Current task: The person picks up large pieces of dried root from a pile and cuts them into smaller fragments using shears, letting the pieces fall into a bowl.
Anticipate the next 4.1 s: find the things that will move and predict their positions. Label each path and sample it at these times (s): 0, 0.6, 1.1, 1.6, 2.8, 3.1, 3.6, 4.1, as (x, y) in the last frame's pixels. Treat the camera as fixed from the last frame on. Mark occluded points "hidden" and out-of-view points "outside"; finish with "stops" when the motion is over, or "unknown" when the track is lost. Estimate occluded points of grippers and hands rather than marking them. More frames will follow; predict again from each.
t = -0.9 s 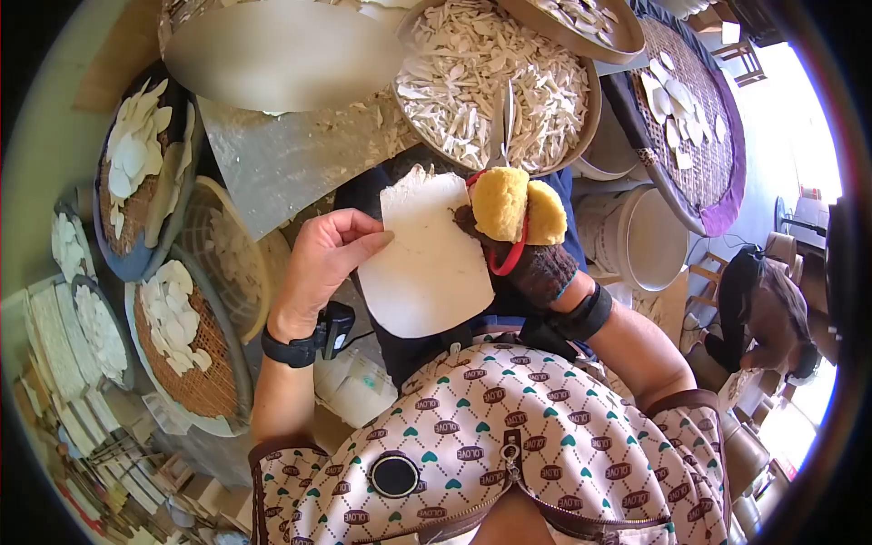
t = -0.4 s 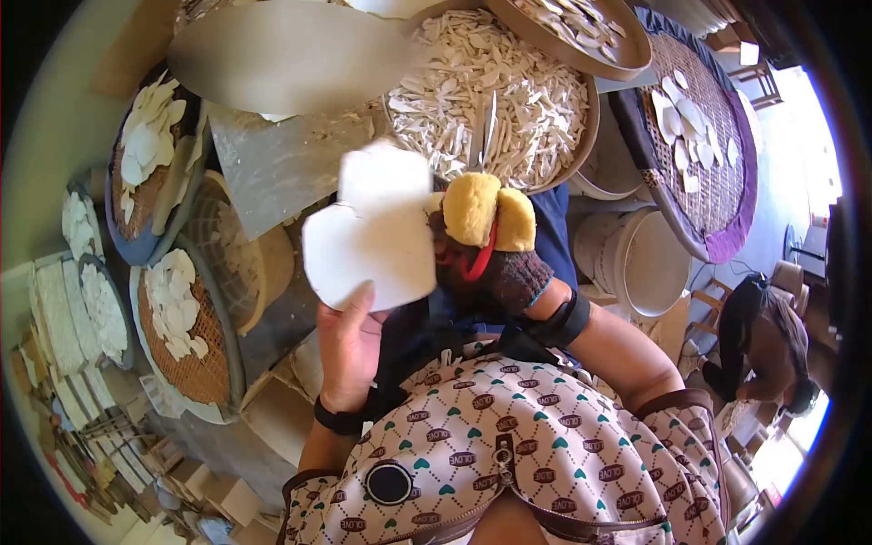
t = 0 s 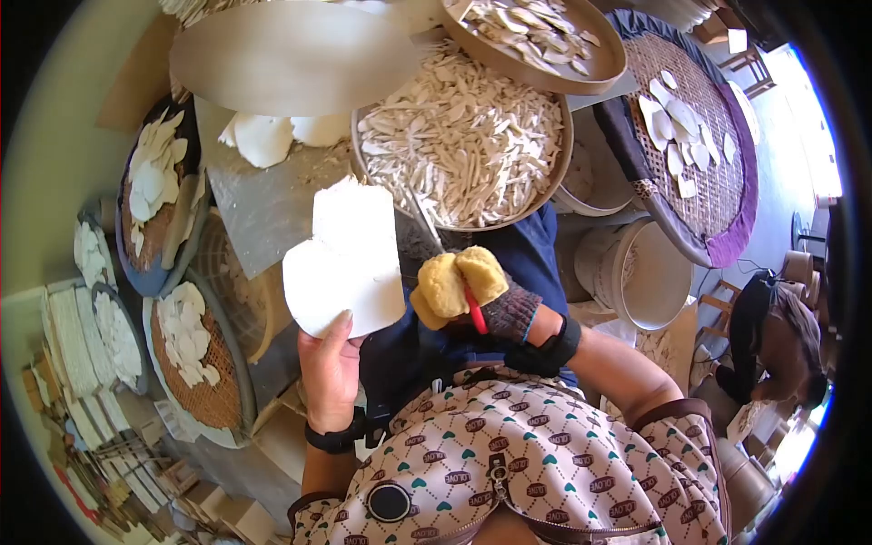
large white dried root slice: (346, 263) (347, 249) (348, 238) (331, 236) (299, 258) (291, 262) (241, 259) (295, 316)
red shears with yellow padded handles: (448, 266) (443, 263) (438, 260) (429, 252) (389, 270) (386, 272) (363, 282) (361, 248)

